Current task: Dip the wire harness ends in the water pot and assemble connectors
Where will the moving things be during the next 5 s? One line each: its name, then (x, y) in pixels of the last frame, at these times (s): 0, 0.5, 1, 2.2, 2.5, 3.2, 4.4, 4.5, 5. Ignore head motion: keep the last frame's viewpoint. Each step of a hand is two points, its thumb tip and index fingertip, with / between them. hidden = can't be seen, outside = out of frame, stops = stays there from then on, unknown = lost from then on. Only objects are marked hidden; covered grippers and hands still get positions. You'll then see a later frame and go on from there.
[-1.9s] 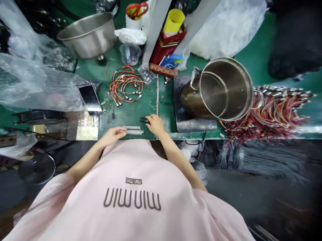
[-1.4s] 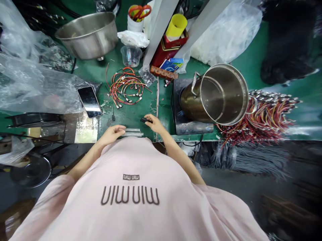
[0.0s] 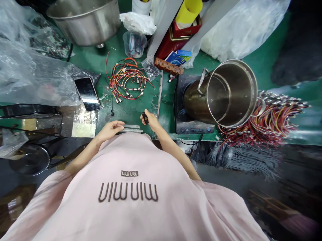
red, yellow and black wire harness: hidden hidden hidden hidden hidden (139, 88) (125, 94) (125, 96) (133, 96)
small black coil spring: (112, 112) (112, 112) (110, 104) (156, 86) (163, 75) (156, 81) stops
left hand: (125, 128)/(124, 124) (123, 125)/(123, 122) (114, 106)/(112, 104) (137, 111)/(134, 111) (131, 112)/(130, 113) (130, 113)/(129, 114) (119, 96)/(123, 98) (116, 91)/(121, 94) (132, 107)/(132, 114)
right hand: (144, 109)/(141, 118) (138, 122)/(138, 120) (140, 120)/(137, 114) (154, 93)/(154, 90) (161, 83)/(161, 80) (142, 91)/(140, 91) (123, 97)/(121, 97) (123, 101)/(121, 100) (135, 94)/(127, 101)

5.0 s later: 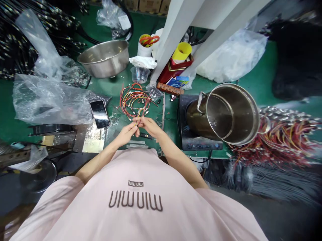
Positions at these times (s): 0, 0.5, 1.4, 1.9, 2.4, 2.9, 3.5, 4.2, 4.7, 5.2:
red, yellow and black wire harness: (139, 116) (152, 118) (159, 122) (153, 134) (152, 135) (148, 131) (150, 138) (156, 146) (155, 145) (153, 141)
left hand: (139, 126)/(139, 132) (144, 132)/(144, 136) (145, 136)/(145, 139) (145, 126)/(149, 125) (149, 128)/(150, 124) (151, 130)/(152, 125) (145, 127)/(147, 126) (148, 134)/(150, 128) (148, 139)/(150, 134) (146, 138)/(148, 132)
right hand: (142, 115)/(134, 120) (150, 122)/(146, 113) (160, 118)/(155, 123) (155, 135)/(151, 134) (159, 141)/(158, 142) (152, 138)/(149, 134) (152, 140)/(148, 140) (154, 143)/(152, 142) (153, 143)/(154, 145) (151, 141)/(151, 143)

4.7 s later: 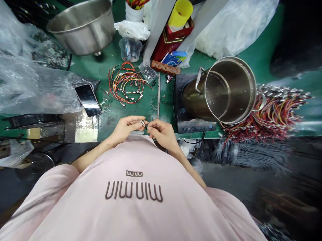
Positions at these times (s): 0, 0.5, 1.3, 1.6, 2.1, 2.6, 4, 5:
red, yellow and black wire harness: (150, 129) (147, 126) (149, 126) (148, 126) (144, 127) (144, 125) (149, 128) (151, 124)
left hand: (142, 124)/(145, 118) (141, 123)/(142, 117) (97, 98)/(87, 87) (105, 98)/(91, 86) (139, 124)/(143, 122) (140, 125)/(143, 122) (137, 121)/(139, 121) (128, 111)/(129, 115)
right hand: (148, 128)/(149, 130) (146, 126)/(146, 128) (146, 124)/(147, 126) (146, 124)/(147, 127) (143, 125)/(144, 127) (143, 124)/(145, 125) (147, 132)/(146, 128) (165, 132)/(161, 125)

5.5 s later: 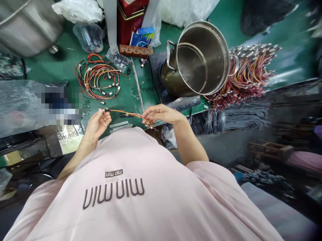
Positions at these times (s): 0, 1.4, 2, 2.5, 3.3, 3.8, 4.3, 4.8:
red, yellow and black wire harness: (131, 114) (126, 116) (125, 120) (125, 120) (126, 119) (127, 119) (122, 118) (125, 119)
left hand: (101, 106)/(104, 112) (108, 109)/(109, 113) (117, 117)/(120, 115) (118, 118)/(121, 115) (119, 117)/(119, 118) stops
right hand: (147, 119)/(143, 118) (145, 120)/(144, 121) (126, 124)/(128, 122) (128, 123)/(127, 124) (127, 121)/(127, 120) (128, 117)/(128, 117) (126, 120)/(125, 124) (123, 121)/(125, 118)

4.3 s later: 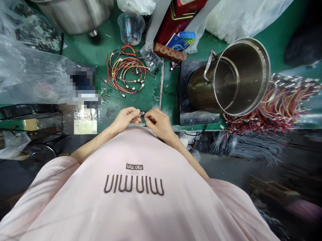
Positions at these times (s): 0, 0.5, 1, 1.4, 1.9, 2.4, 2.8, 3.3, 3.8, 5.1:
left hand: (142, 110)/(138, 115) (141, 111)/(140, 114) (140, 115)/(142, 113) (139, 116)/(140, 114) (134, 109)/(132, 111) (129, 108)/(128, 110) (127, 107)/(126, 109) (127, 108)/(126, 109) (126, 109)/(126, 110) (127, 112)/(127, 112)
right hand: (148, 118)/(145, 121) (145, 118)/(147, 115) (148, 119)/(149, 117) (148, 119)/(148, 118) (150, 119)/(153, 120) (152, 116)/(151, 115) (155, 117)/(154, 116) (166, 124)/(159, 117) (159, 120)/(157, 120) (160, 115)/(157, 111)

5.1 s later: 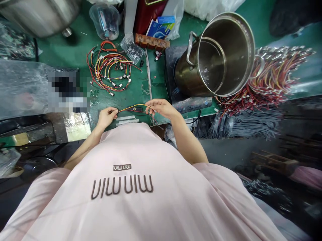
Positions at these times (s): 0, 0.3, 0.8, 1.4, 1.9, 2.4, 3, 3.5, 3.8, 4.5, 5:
red, yellow and black wire harness: (136, 106) (134, 109) (138, 112) (139, 116) (138, 115) (138, 114) (139, 112) (143, 114) (140, 110) (130, 116) (130, 117)
left hand: (118, 111)/(118, 111) (129, 115)/(128, 106) (133, 116)/(135, 115) (140, 117)/(139, 118) (140, 117)/(139, 118) (139, 115)/(137, 119) (138, 116)/(136, 118) (128, 115)/(128, 117) (125, 119)/(125, 113) (124, 118)/(125, 116) (125, 117)/(123, 114)
right hand: (149, 108)/(146, 106) (144, 114)/(137, 110) (143, 113)/(143, 111) (141, 117)/(141, 115) (141, 116)/(139, 117) (141, 112)/(140, 116) (146, 110)/(146, 113) (162, 114)/(162, 116) (163, 116)/(162, 116) (133, 113)/(133, 113) (133, 115)/(132, 117)

